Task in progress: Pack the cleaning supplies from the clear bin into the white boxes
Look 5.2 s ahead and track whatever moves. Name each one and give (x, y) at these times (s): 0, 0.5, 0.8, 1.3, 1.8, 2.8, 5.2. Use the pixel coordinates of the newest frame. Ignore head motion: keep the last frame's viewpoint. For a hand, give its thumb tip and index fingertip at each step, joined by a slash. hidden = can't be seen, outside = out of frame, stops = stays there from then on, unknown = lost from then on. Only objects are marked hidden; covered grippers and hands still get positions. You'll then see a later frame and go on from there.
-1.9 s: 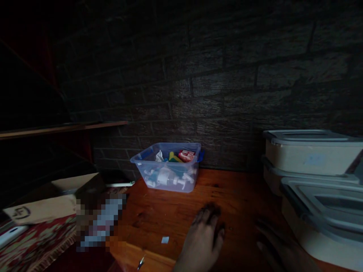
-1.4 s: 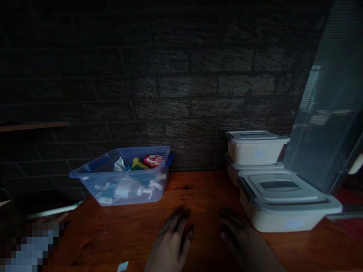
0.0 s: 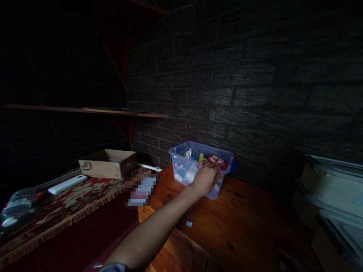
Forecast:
clear blue plastic bin of cleaning supplies: (201, 168) (217, 185) (220, 186) (205, 172) stops
white storage box: (342, 249) (342, 249) (342, 249) (342, 249) (342, 249) outside (356, 265)
grey box lid with handle: (346, 230) (346, 230) (346, 230) (346, 230) (346, 230) outside (347, 240)
left hand: (222, 175)/(221, 174) (257, 207)/(253, 205) (266, 211)/(257, 206) (239, 192)/(228, 185) (300, 236)/(296, 225) (291, 212)/(279, 207) (264, 215)/(262, 213)

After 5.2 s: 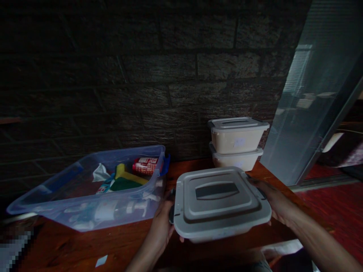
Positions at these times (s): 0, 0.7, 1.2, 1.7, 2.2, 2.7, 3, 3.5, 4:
left hand: (179, 200)/(183, 194) (179, 197)/(177, 186) (169, 199)/(180, 197) (173, 202)/(174, 195) (174, 205)/(171, 190) (175, 203)/(172, 190) (177, 205)/(173, 190) (176, 204)/(174, 190) (173, 205)/(172, 191)
right hand: (249, 182)/(240, 187) (252, 186)/(244, 194) (266, 176)/(258, 184) (216, 195)/(213, 194) (215, 193)/(213, 192) (216, 198)/(215, 191) (215, 199)/(217, 194) (216, 194)/(214, 192) (219, 181)/(216, 179)

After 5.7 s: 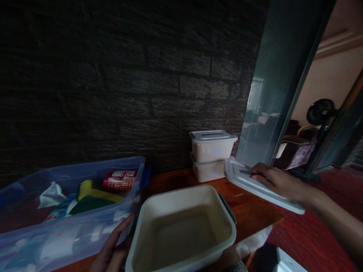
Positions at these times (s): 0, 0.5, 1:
grey box lid with handle: (261, 185) (241, 196) (241, 203)
right hand: (253, 176)/(250, 178) (237, 194)/(234, 193) (236, 199)/(232, 197)

